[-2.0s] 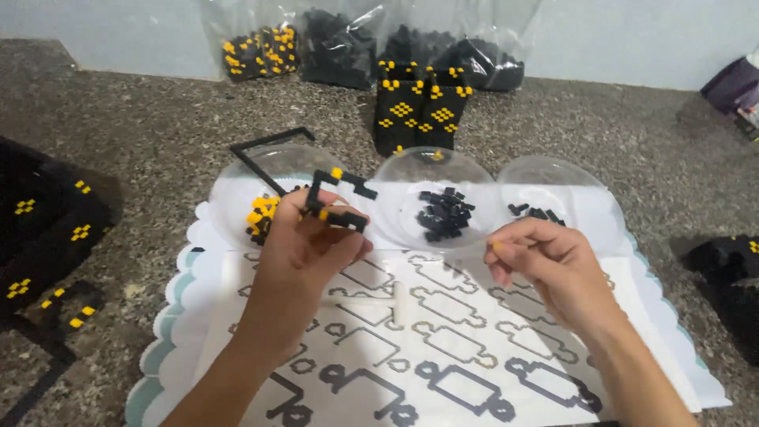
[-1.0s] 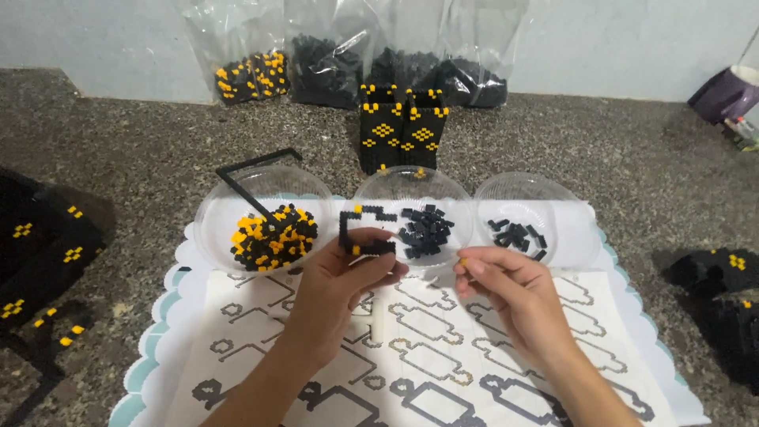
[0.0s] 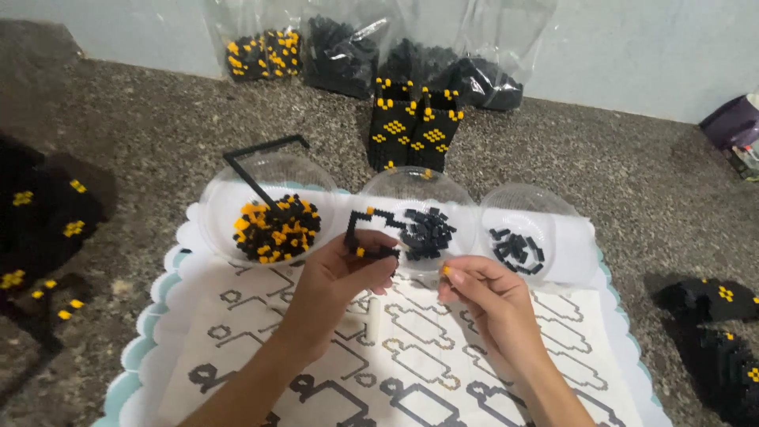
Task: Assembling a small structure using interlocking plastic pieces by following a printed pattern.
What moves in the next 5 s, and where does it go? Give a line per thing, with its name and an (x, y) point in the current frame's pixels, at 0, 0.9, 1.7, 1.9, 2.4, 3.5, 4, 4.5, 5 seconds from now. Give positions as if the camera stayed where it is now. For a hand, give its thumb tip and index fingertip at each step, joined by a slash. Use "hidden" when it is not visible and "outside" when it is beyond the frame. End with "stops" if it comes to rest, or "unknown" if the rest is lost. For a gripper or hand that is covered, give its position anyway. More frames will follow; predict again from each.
black and yellow brick frame: (371, 234) (391, 220) stops
small yellow brick piece: (447, 270) (436, 245) (427, 255) (431, 253) (426, 254) stops
left hand: (391, 264)/(394, 246) (413, 247)/(413, 231) (410, 245)/(404, 221) (409, 244)/(402, 222) stops
right hand: (454, 276)/(444, 266) (441, 255)/(434, 240) (433, 265)/(428, 250) (436, 264)/(433, 249) (432, 264)/(426, 249) (429, 263)/(427, 251) stops

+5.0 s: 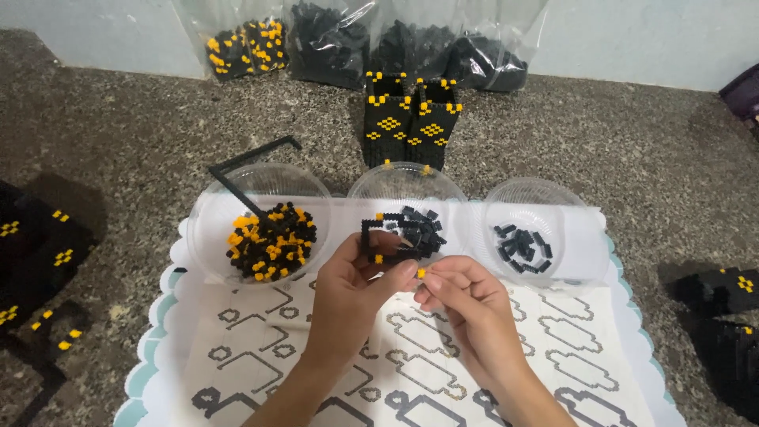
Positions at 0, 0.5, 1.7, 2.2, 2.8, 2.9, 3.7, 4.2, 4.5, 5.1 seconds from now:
black and yellow brick frame: (387, 240) (387, 241) (393, 253) (391, 250) (393, 253) (392, 254) (396, 339) (387, 343) stops
small yellow brick piece: (421, 273) (423, 275) (428, 279) (429, 279) (431, 279) (430, 281) (422, 339) (417, 370) stops
small white rolled tissue: hidden hidden hidden hidden hidden (372, 342) (329, 351) (383, 346) stops
left hand: (408, 265)/(399, 247) (412, 268)/(399, 249) (422, 282)/(420, 257) (419, 276)/(419, 253) (416, 275)/(411, 265) (414, 278)/(410, 253) (285, 377)/(314, 346) (378, 392)/(385, 363) (385, 398)/(396, 367) (386, 396)/(397, 368)
right hand: (430, 282)/(428, 273) (428, 289)/(429, 267) (425, 289)/(433, 282) (427, 287)/(433, 280) (430, 290)/(441, 285) (428, 291)/(441, 283) (427, 371)/(427, 359) (417, 379)/(424, 361) (425, 377)/(426, 361) (427, 377)/(427, 359)

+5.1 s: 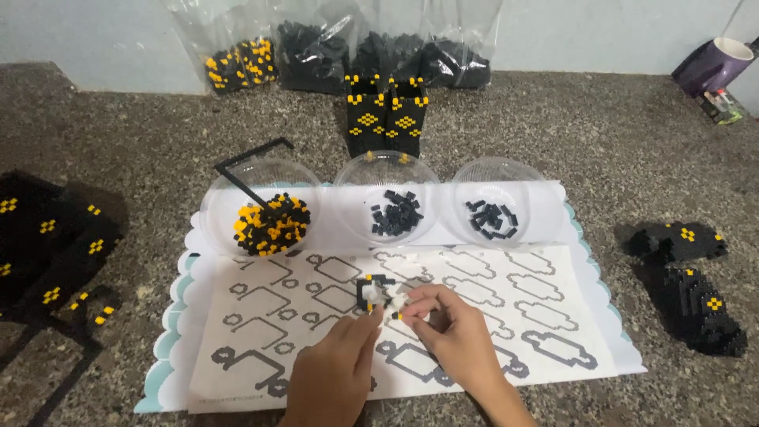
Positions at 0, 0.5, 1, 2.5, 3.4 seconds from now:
black and yellow brick frame: (376, 295) (374, 295) (375, 295) (373, 294) (365, 206)
left hand: (374, 336)/(381, 313) (375, 333)/(383, 306) (375, 339)/(382, 314) (370, 336)/(373, 312) (371, 215)/(368, 178)
right hand: (408, 320)/(406, 305) (406, 318)/(406, 303) (406, 321)/(405, 304) (402, 320)/(402, 307) (394, 231)/(396, 215)

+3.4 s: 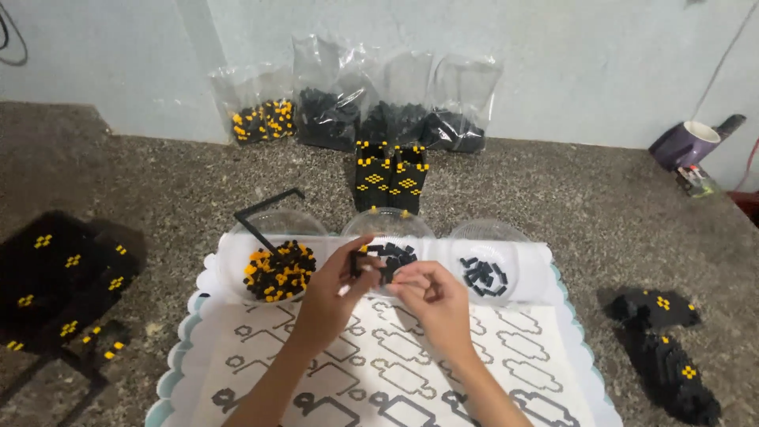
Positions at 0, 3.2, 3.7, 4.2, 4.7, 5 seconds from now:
small yellow brick piece: hidden (396, 299) (386, 287) stops
left hand: (376, 275)/(374, 240) (380, 295)/(369, 268) (367, 284)/(356, 256) stops
right hand: (395, 288)/(397, 274) outside (394, 267)/(391, 255) (395, 290)/(391, 271) (398, 284)/(391, 272) (387, 294)/(384, 272)

